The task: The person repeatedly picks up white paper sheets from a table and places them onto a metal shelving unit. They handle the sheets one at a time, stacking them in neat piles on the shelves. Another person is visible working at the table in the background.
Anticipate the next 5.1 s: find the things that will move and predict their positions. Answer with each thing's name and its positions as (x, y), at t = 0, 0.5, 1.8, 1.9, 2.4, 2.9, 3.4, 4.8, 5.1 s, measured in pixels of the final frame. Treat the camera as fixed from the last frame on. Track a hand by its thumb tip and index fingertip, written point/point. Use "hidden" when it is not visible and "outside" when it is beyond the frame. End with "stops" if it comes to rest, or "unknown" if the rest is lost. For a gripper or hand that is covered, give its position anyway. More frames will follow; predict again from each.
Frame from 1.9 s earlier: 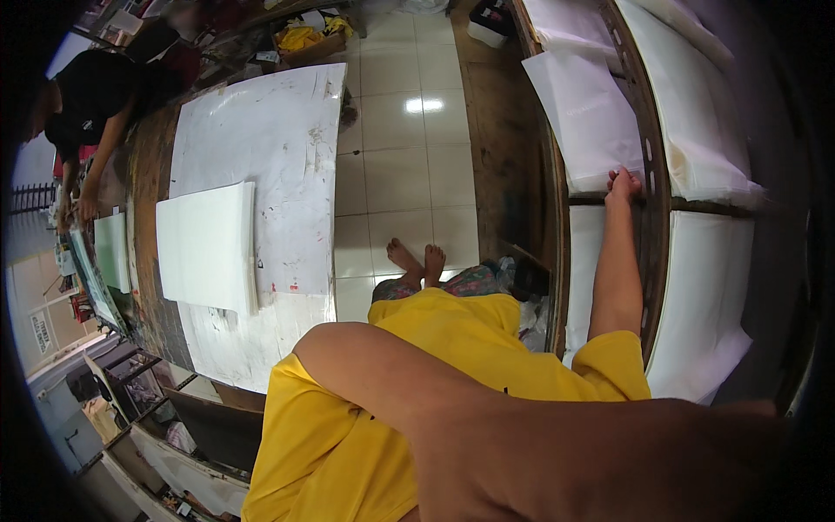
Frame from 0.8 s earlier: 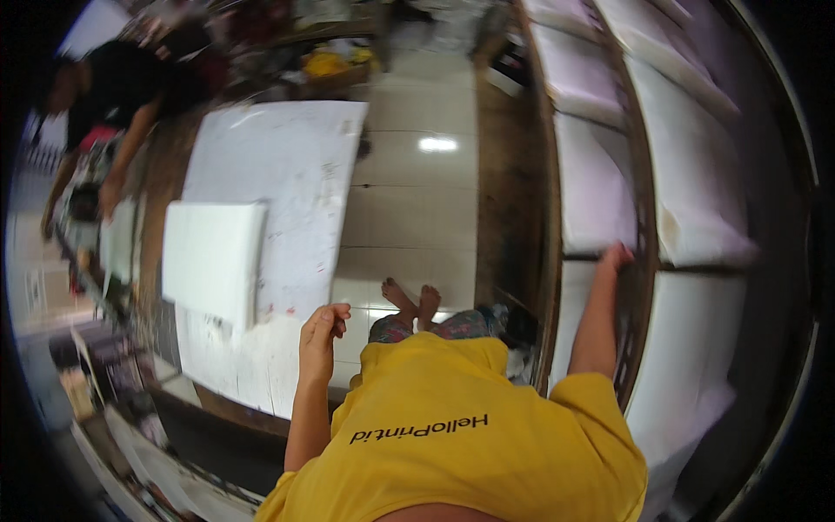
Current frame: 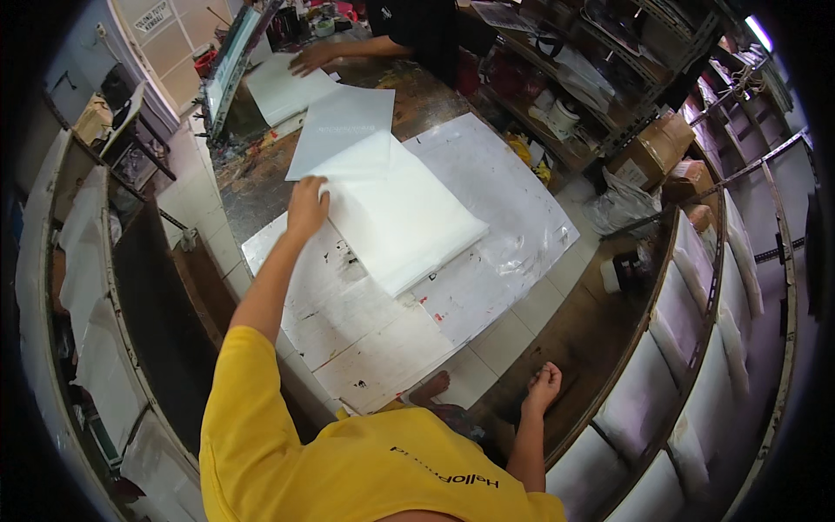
translucent white printed sheet: (343, 134) (354, 139) (596, 441) (597, 464) (574, 501) (577, 501) (637, 503) hidden hidden
translucent white printed sheet: hidden hidden hidden hidden hidden hidden hidden (336, 147) (354, 244)
left hand: (323, 193)/(324, 181) (338, 181)/(343, 177) (404, 347)/(413, 321) (409, 345)/(415, 317) (418, 354)/(423, 322) (400, 339)/(408, 314) outside (289, 192)/(292, 190) (353, 279)/(358, 278)
right hand: (547, 367)/(547, 365) (520, 407)/(520, 403) (594, 506)/(596, 507) outside outside outside (555, 464)/(558, 461) (473, 415)/(479, 409) (429, 367)/(435, 365)

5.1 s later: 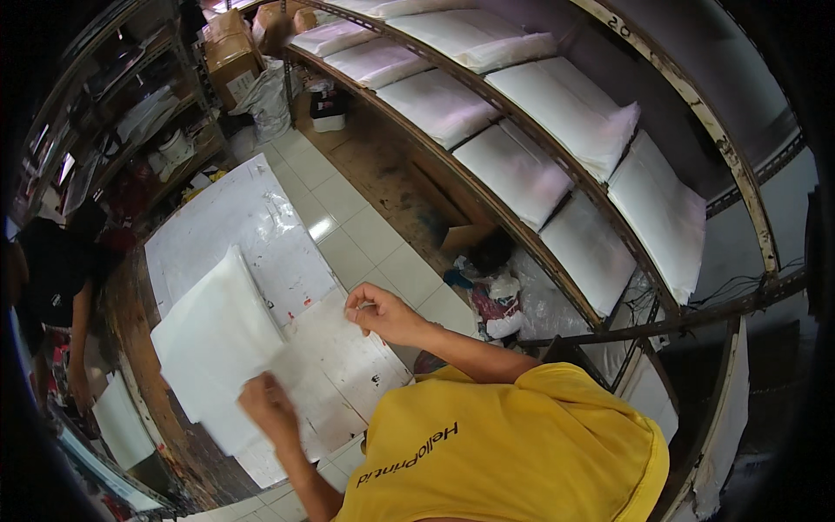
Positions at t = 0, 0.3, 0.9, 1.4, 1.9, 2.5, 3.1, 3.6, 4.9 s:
translucent white printed sheet: (241, 381) (334, 308) (473, 250) (499, 154) (511, 174) stops
translucent white printed sheet: hidden hidden hidden hidden hidden hidden (122, 432) (156, 409) (485, 292)
left hand: (272, 385)/(270, 380) (408, 342)/(411, 337) (423, 317)/(419, 305) (367, 344)/(356, 335) (365, 342)/(354, 333) (367, 342)/(358, 334) (303, 391)/(298, 385) (209, 427)/(199, 426) (484, 362)/(479, 342)
right hand: (349, 317)/(350, 310) (412, 299)/(417, 289) (497, 228)/(498, 219) (535, 176)/(537, 176) (549, 199)/(551, 202) (557, 197)/(560, 199) (467, 234)/(465, 233) (442, 276)/(441, 275) (519, 258)/(514, 255)

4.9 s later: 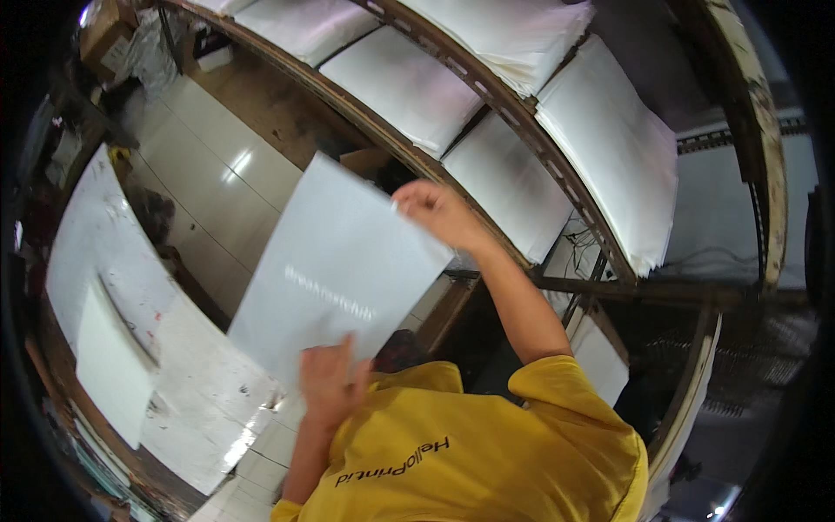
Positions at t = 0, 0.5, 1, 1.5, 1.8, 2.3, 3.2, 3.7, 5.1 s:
translucent white printed sheet: (337, 281) (494, 120) (533, 159) (543, 162) (543, 162) hidden hidden hidden hidden
translucent white printed sheet: hidden hidden hidden hidden hidden hidden (104, 449) (247, 424) (502, 203)
left hand: (362, 360)/(349, 337) (238, 388)/(214, 374) (237, 389)/(211, 377) (238, 396)/(214, 381) (258, 382)/(232, 367) (206, 427)/(191, 420) (153, 426)/(150, 425) (342, 412)/(340, 400) (254, 355)/(253, 357)
right hand: (401, 208)/(395, 204) (578, 163)/(585, 158) (603, 175)/(605, 174) (605, 183)/(609, 187) (554, 180)/(556, 174) (307, 250)/(304, 246) (267, 348)/(259, 334) (370, 328)/(374, 320) (562, 210)/(560, 214)

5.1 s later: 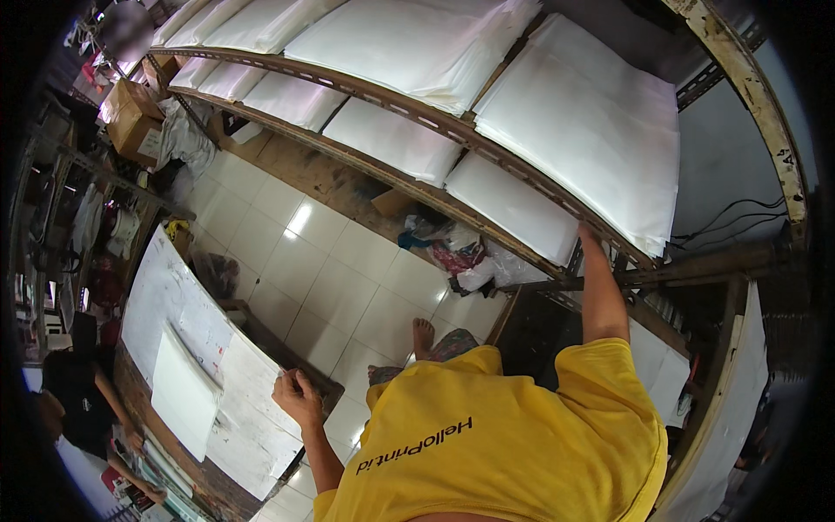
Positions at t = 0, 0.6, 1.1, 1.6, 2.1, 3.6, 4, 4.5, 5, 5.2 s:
translucent white printed sheet: (513, 209) (526, 195) stops
translucent white printed sheet: hidden hidden (161, 499) (161, 499) (189, 467) outside hidden (737, 451) (735, 455) (729, 462)
left hand: (300, 373)/(300, 375) (306, 372)/(305, 373) (267, 433)/(261, 431) (231, 479)/(223, 479) (219, 460)/(217, 459) (304, 402)/(304, 398) (304, 392)/(303, 386) stops
right hand: (588, 200)/(588, 205) (568, 212)/(569, 206) (409, 324)/(411, 325) (386, 343)/(390, 343) (413, 347)/(416, 351) unknown

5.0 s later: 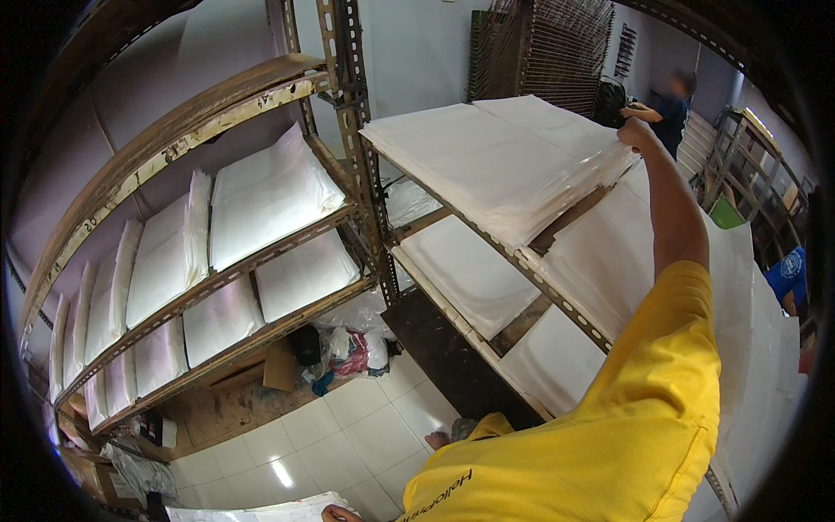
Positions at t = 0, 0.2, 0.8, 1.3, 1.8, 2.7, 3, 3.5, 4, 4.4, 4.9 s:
translucent white printed sheet: hidden hidden hidden hidden hidden hidden outside outside (360, 497) (458, 104) (474, 157)
left hand: (335, 508)/(334, 506) (337, 504)/(336, 503) outside outside unknown
right hand: (622, 132)/(624, 134) (630, 111)/(634, 109) (306, 78)/(287, 62) unknown

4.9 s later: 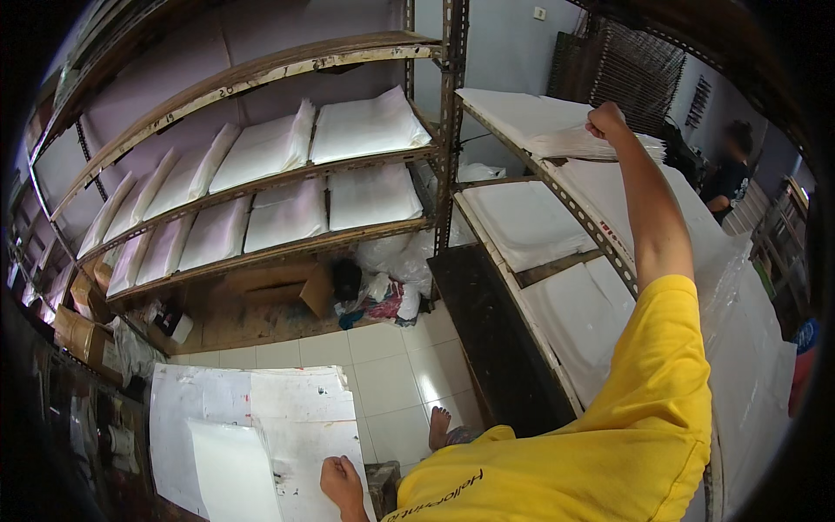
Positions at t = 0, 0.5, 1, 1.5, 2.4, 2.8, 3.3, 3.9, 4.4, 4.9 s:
translucent white printed sheet: hidden outside outside outside (420, 244) (660, 144) (692, 215) (679, 209) (660, 205) hidden
left hand: (343, 459)/(342, 466) (350, 464)/(348, 471) (347, 502)/(343, 507) outside (375, 473)/(364, 462) (379, 454)/(370, 445) (399, 452)/(391, 442) (402, 469)/(393, 460) (405, 484)/(397, 477) outside
right hand: (592, 114)/(591, 117) (593, 98)/(599, 94) (360, 99)/(354, 95) (260, 414)/(244, 409) (476, 105)/(472, 103) (740, 158)/(736, 161) (740, 227)/(743, 233) (735, 237)/(738, 231) (723, 220)/(725, 217) (559, 102)/(539, 85)

